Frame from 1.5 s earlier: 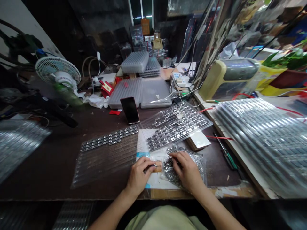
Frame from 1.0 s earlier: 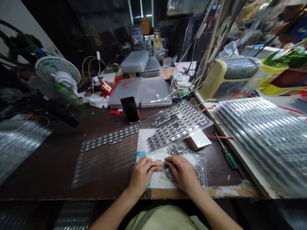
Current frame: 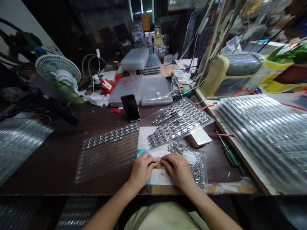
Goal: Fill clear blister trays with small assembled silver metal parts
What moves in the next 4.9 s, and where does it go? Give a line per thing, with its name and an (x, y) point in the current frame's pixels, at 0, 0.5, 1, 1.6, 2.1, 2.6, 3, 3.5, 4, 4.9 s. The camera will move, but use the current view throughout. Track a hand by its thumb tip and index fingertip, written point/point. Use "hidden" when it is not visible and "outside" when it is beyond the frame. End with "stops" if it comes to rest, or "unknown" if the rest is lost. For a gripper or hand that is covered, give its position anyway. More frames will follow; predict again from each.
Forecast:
small silver metal part: (157, 162) (150, 156) (152, 159) (145, 156) (161, 161) (163, 164) hidden hidden hidden hidden
small silver metal part: hidden hidden hidden hidden hidden hidden hidden hidden (145, 148) (156, 163)
left hand: (157, 162)/(160, 161) (153, 157)/(154, 157) (153, 160)/(153, 157) (146, 157)/(148, 156) (161, 160)/(163, 158) (162, 164)/(165, 163) (137, 136)/(137, 136) (145, 135)/(146, 136) (143, 150)/(146, 147) (157, 163)/(159, 161)
right hand: (163, 160)/(162, 161) (162, 160)/(162, 162) (162, 162)/(162, 162) (168, 163)/(161, 157) (171, 158)/(169, 159) (173, 158)/(169, 155) (167, 161)/(164, 161) (156, 162)/(154, 162) (174, 164)/(167, 161) (172, 157)/(169, 157)

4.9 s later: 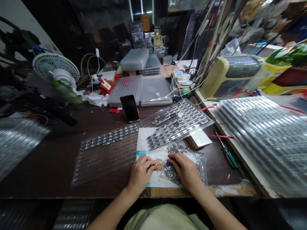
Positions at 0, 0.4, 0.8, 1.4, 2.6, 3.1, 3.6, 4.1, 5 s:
small silver metal part: (156, 165) (158, 163) (166, 164) (152, 158) (162, 164) (162, 165) (123, 137) hidden hidden
left hand: (156, 165)/(159, 163) (157, 164)/(160, 162) (167, 164)/(168, 167) (152, 157)/(156, 156) (162, 165)/(164, 163) (158, 161)/(161, 161) (125, 136)/(125, 135) (146, 136)/(148, 136) (142, 149)/(144, 147)
right hand: (171, 159)/(168, 159) (165, 163)/(164, 163) (170, 163)/(168, 164) (163, 164)/(162, 165) (174, 161)/(172, 161) (170, 160)/(167, 160) (155, 163)/(153, 163) (183, 167)/(177, 162) (168, 164)/(165, 163)

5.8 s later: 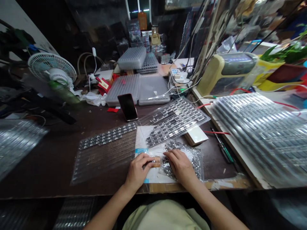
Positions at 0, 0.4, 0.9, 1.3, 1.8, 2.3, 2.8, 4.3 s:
small silver metal part: (153, 162) (155, 161) (146, 155) (149, 155) (161, 160) (160, 161) (120, 134) hidden
left hand: (154, 162)/(156, 159) (154, 161)/(157, 159) (146, 154)/(148, 154) (149, 155)/(152, 154) (161, 162)/(162, 160) (157, 158)/(159, 157) (123, 134)/(123, 133) (149, 120)/(150, 121)
right hand: (168, 157)/(164, 155) (167, 157)/(164, 157) (153, 161)/(151, 160) (167, 161)/(159, 157) (168, 159)/(163, 156) (169, 157)/(165, 153) (170, 156)/(166, 155) (155, 161)/(153, 162)

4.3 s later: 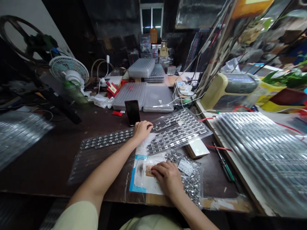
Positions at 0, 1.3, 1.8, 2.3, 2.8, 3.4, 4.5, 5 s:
small silver metal part: hidden (152, 169) (153, 170) (147, 163) (152, 163) (159, 171) hidden hidden
left hand: (151, 127)/(152, 128) (151, 170)/(154, 167) (153, 170)/(156, 168) (147, 163)/(149, 162) (153, 164)/(155, 163) (159, 172)/(161, 171) (144, 133)/(144, 127) (151, 130)/(148, 124)
right hand: (153, 169)/(152, 170) (169, 167)/(165, 165) (164, 167)/(162, 168) (153, 169)/(150, 169) (169, 172)/(163, 168) (170, 168)/(167, 167) (153, 170)/(149, 169) (200, 119)/(197, 116)

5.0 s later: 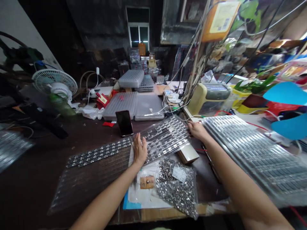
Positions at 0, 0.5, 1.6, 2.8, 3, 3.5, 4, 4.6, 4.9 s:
small silver metal part: hidden hidden hidden (147, 181) (147, 181) (139, 174) (141, 173) (153, 181) (153, 181)
left hand: (143, 138)/(140, 132) (142, 138)/(139, 133) (135, 135)/(137, 131) (146, 182)/(149, 177) (147, 182)/(150, 178) (138, 173)/(141, 173) (141, 173)/(144, 173) (153, 181)/(155, 178) (152, 182)/(155, 180)

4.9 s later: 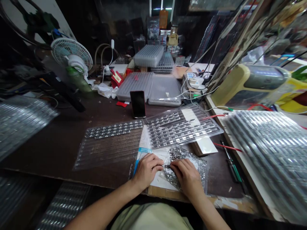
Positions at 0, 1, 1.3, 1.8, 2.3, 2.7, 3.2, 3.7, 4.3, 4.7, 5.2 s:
small silver metal part: hidden hidden (136, 134) (156, 164) (158, 165) (151, 158) (153, 155) (163, 165) (142, 129) hidden hidden
left hand: (162, 165)/(165, 164) (146, 118)/(146, 119) (136, 136)/(139, 134) (156, 164)/(158, 161) (157, 164)/(159, 162) (151, 157)/(153, 156) (153, 157)/(156, 156) (163, 165)/(165, 163) (144, 131)/(143, 130) (136, 129)/(138, 129) (134, 131)/(136, 131)
right hand: (173, 165)/(171, 166) (164, 164)/(159, 158) (176, 169)/(169, 163) (174, 163)/(170, 160) (170, 164)/(166, 163) (157, 163)/(154, 162) (177, 170)/(168, 165) (176, 167)/(172, 164) (164, 166)/(163, 167) (157, 163)/(155, 163) (156, 163)/(154, 161)

